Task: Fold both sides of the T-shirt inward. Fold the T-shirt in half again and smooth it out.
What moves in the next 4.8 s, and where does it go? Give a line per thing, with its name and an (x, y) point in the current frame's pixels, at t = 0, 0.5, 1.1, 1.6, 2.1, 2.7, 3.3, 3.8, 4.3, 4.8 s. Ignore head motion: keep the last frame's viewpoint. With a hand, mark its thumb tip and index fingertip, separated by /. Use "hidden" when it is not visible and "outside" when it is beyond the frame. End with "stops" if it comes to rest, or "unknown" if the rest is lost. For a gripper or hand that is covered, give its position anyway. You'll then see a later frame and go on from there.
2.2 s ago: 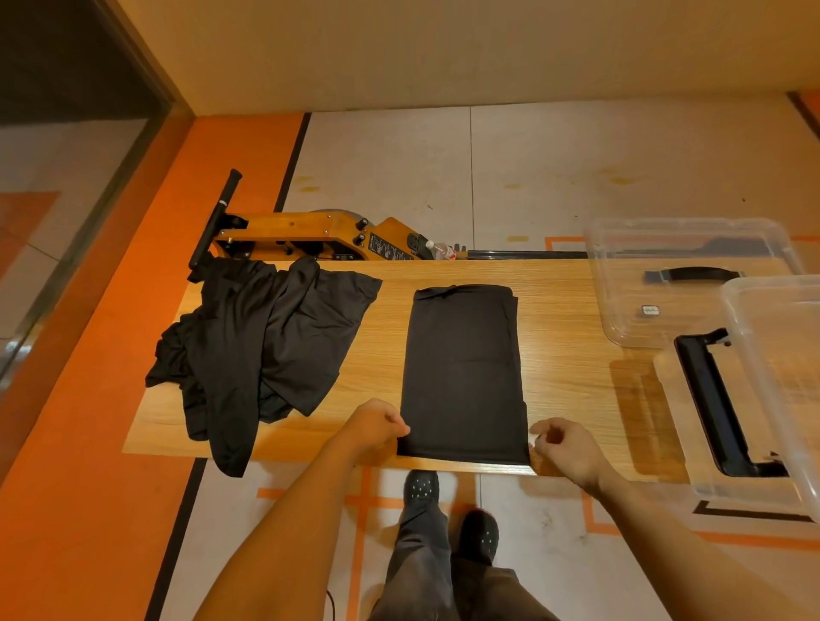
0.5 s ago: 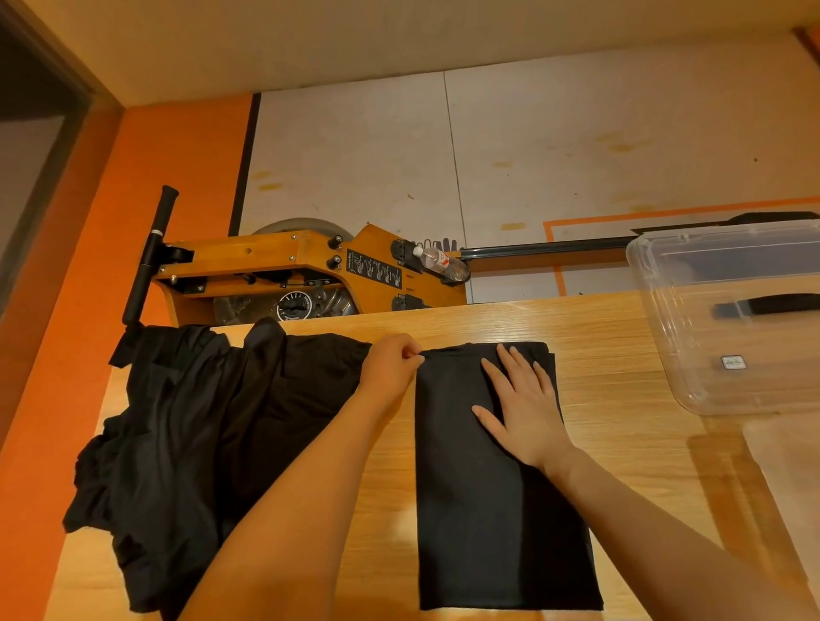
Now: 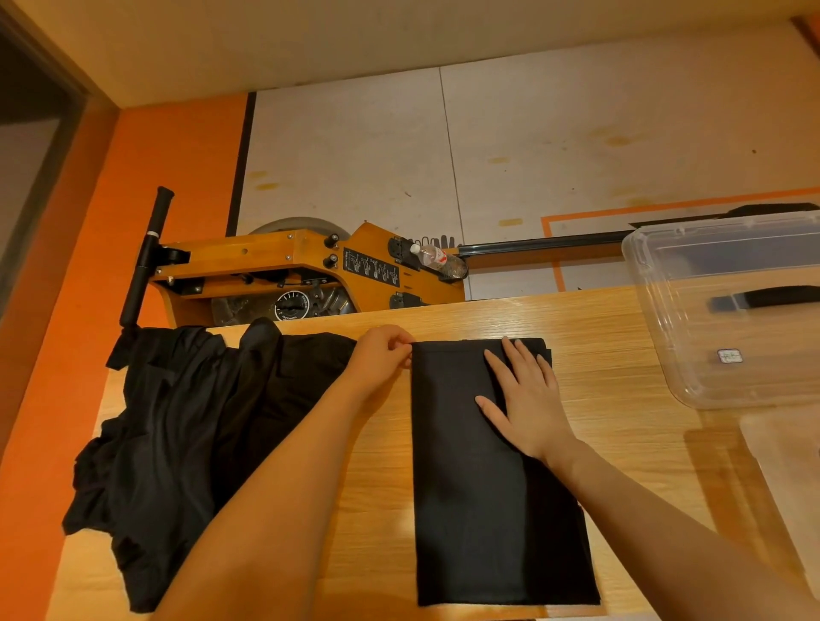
black T-shirt: (491, 464) (496, 467) (496, 467) (496, 467) (496, 467) (500, 470) (501, 462) (497, 449) (495, 427) (496, 422)
left hand: (406, 344)/(415, 341) (452, 386)/(438, 338) (452, 421)/(433, 369) (452, 468)/(439, 409) (454, 550)/(439, 485) (427, 589)/(439, 558) (423, 562)/(426, 551) (422, 501)/(424, 487) (419, 448)/(421, 445) (422, 428)/(419, 422)
right hand: (480, 391)/(489, 351) (485, 397)/(503, 359) (499, 449)/(524, 403) (539, 472)/(564, 426) (564, 570)/(578, 518) (584, 611)/(570, 574) (589, 567)/(586, 563) (568, 511)/(570, 490) (563, 453)/(570, 449) (565, 437)/(573, 440)

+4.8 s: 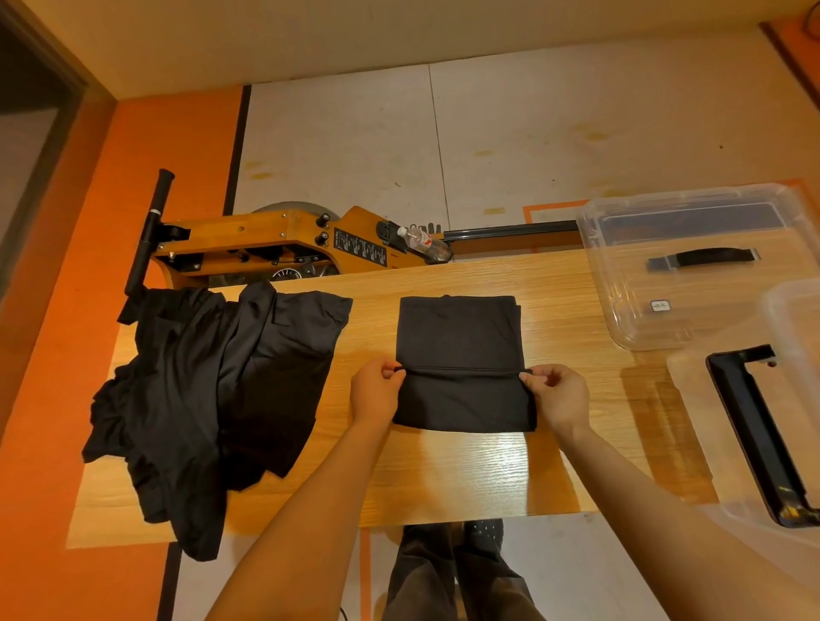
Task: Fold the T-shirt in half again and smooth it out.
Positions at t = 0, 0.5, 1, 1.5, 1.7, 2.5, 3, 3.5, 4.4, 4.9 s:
black T-shirt: (463, 362) (462, 362) (460, 362) (460, 362) (462, 362) (465, 361) (465, 365) (466, 392) (460, 400) (459, 399)
left hand: (399, 368)/(397, 364) (399, 368)/(396, 363) (436, 413)/(432, 370) (423, 365)/(414, 330) (408, 327)/(400, 302) (409, 300)/(406, 298) (410, 323)/(408, 311) (411, 390)/(416, 384) (437, 385)/(430, 351) (427, 401)/(409, 361)
right hand: (521, 374)/(528, 376) (519, 368)/(527, 367) (477, 418)/(490, 381) (500, 364)/(506, 346) (507, 327)/(520, 308) (509, 302)/(518, 303) (509, 315)/(516, 304) (537, 384)/(523, 361) (484, 390)/(489, 357) (485, 407)/(506, 363)

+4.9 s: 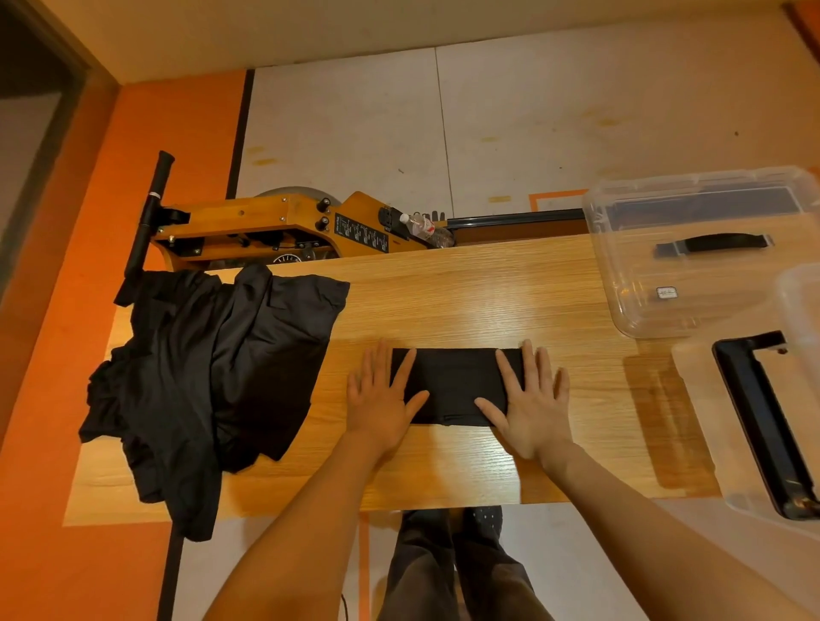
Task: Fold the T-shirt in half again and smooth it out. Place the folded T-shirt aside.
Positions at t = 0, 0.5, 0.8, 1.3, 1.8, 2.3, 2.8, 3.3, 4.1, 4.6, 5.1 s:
black T-shirt: (456, 385) (460, 385) (474, 384) (573, 391) (625, 418) (622, 421) (629, 415) (613, 408) hidden hidden hidden
black T-shirt: (179, 387) (179, 387) (179, 387) (179, 387) (179, 387) (179, 387) (179, 387) (179, 387) (179, 387) (179, 387) (125, 380)
left hand: (424, 386)/(407, 345) (408, 374)/(397, 367) (418, 362)/(413, 354) (529, 335)/(528, 330) (601, 347)/(605, 347) (598, 350)/(602, 342) (536, 289)/(540, 267) (351, 278)/(341, 256) (145, 463)/(98, 455) (138, 428)/(101, 426) (144, 423)/(141, 415)
right hand: (482, 393)/(506, 349) (511, 381)/(519, 378) (527, 385)/(540, 383) (608, 422)/(638, 430) (639, 462)/(670, 485) (642, 473)/(668, 499) (595, 377)/(633, 367) (442, 293)/(457, 268) (236, 374)/(233, 338) (194, 373)/(187, 340) (225, 346)/(226, 349)

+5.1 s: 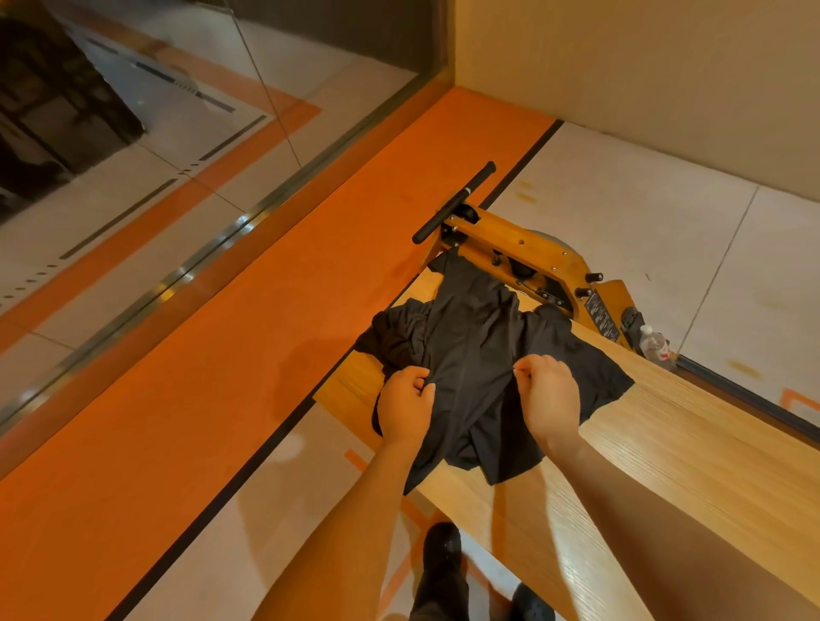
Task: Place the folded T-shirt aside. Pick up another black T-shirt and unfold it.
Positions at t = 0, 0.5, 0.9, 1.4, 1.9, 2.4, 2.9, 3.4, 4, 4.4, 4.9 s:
black T-shirt: (468, 352) (474, 358) (454, 346) (468, 344) (457, 350) (443, 348) (448, 349) (473, 342) (496, 325) (506, 315) (501, 334)
left hand: (430, 381)/(427, 371) (436, 393)/(436, 387) (384, 370)/(378, 360) (425, 341)/(422, 339) (412, 341)/(418, 333) (420, 340)/(426, 337) (420, 355)/(417, 351) (442, 330)/(440, 343) (450, 299)/(450, 314) (458, 328)/(457, 319) (462, 313)/(459, 304)
right hand: (525, 369)/(518, 369) (537, 365)/(534, 358) (523, 336)/(519, 329) (528, 332)/(525, 326) (513, 326)/(511, 316) (455, 348)/(458, 311) (476, 309)/(471, 313) (512, 301)/(512, 300) (528, 265)/(520, 268) (548, 255)/(539, 257) (520, 301)/(508, 276)

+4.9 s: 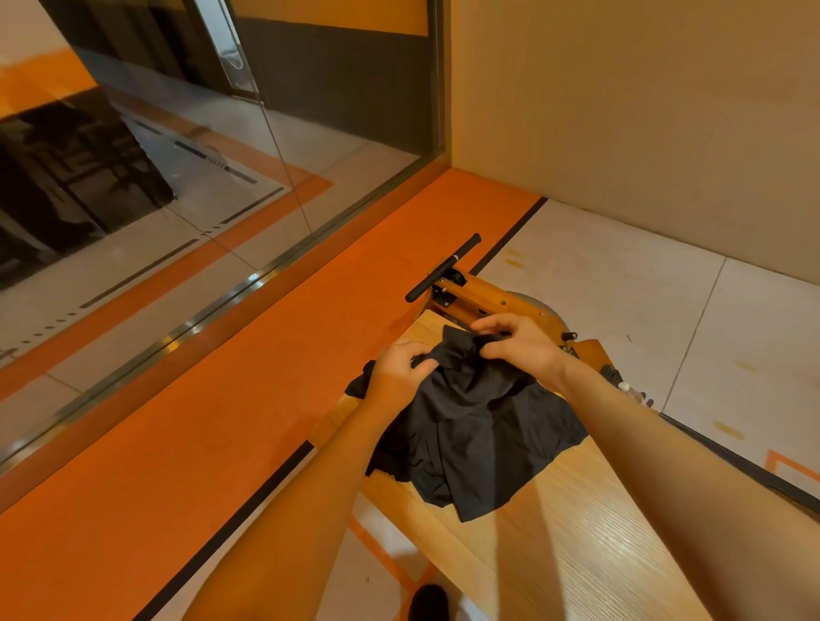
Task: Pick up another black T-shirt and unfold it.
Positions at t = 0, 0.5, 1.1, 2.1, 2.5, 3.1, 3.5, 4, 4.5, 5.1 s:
black T-shirt: (466, 378) (460, 376) (475, 359) (461, 384) (462, 381) (465, 380) (465, 371) (460, 344) (462, 373) (488, 380)
left hand: (433, 359)/(432, 352) (434, 365)/(429, 356) (419, 343)/(430, 339) (440, 367)/(433, 368) (438, 357)/(428, 378) (431, 372)/(428, 374) (428, 359)/(427, 372) (423, 281)/(414, 298) (431, 356)/(415, 363) (423, 375)/(424, 379)
right hand: (479, 350)/(470, 330) (458, 338)/(455, 337) (508, 313)/(508, 316) (484, 363)/(480, 340) (473, 344)/(468, 347) (485, 354)/(481, 344) (489, 338)/(484, 337) (497, 251)/(499, 248) (512, 302)/(516, 298) (538, 328)/(539, 325)

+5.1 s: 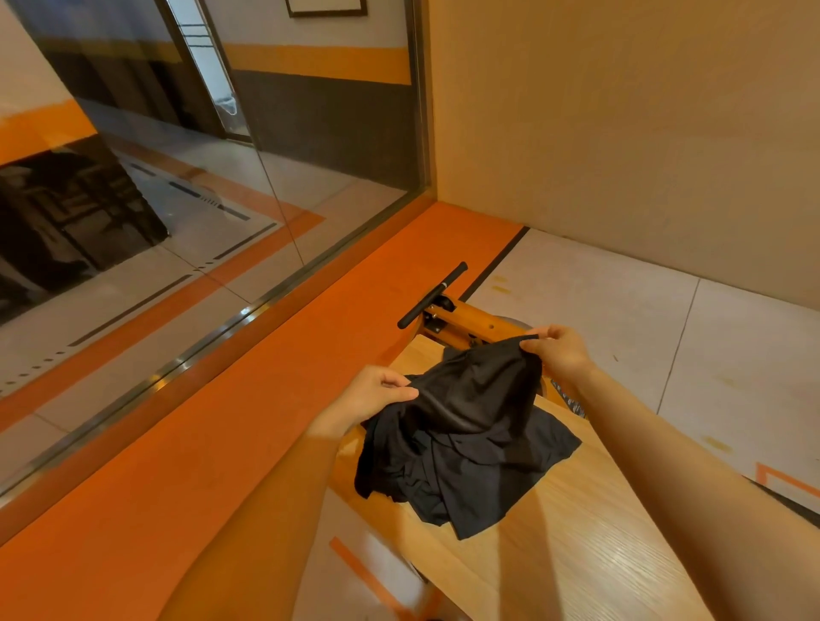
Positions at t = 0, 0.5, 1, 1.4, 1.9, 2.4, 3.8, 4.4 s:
black T-shirt: (477, 394) (461, 416) (472, 394) (479, 379) (528, 372) (682, 337) (741, 519) (713, 590)
left hand: (416, 391)/(417, 395) (437, 381)/(439, 380) (430, 396)/(429, 398) (415, 365)/(411, 361) (436, 303)/(437, 306) (568, 223)/(569, 224) (562, 407)/(566, 406) (525, 521)/(528, 517)
right hand: (521, 345)/(521, 342) (439, 386)/(433, 375) (481, 348)/(481, 349) (527, 336)/(525, 339) (655, 338)/(657, 330) outside outside outside

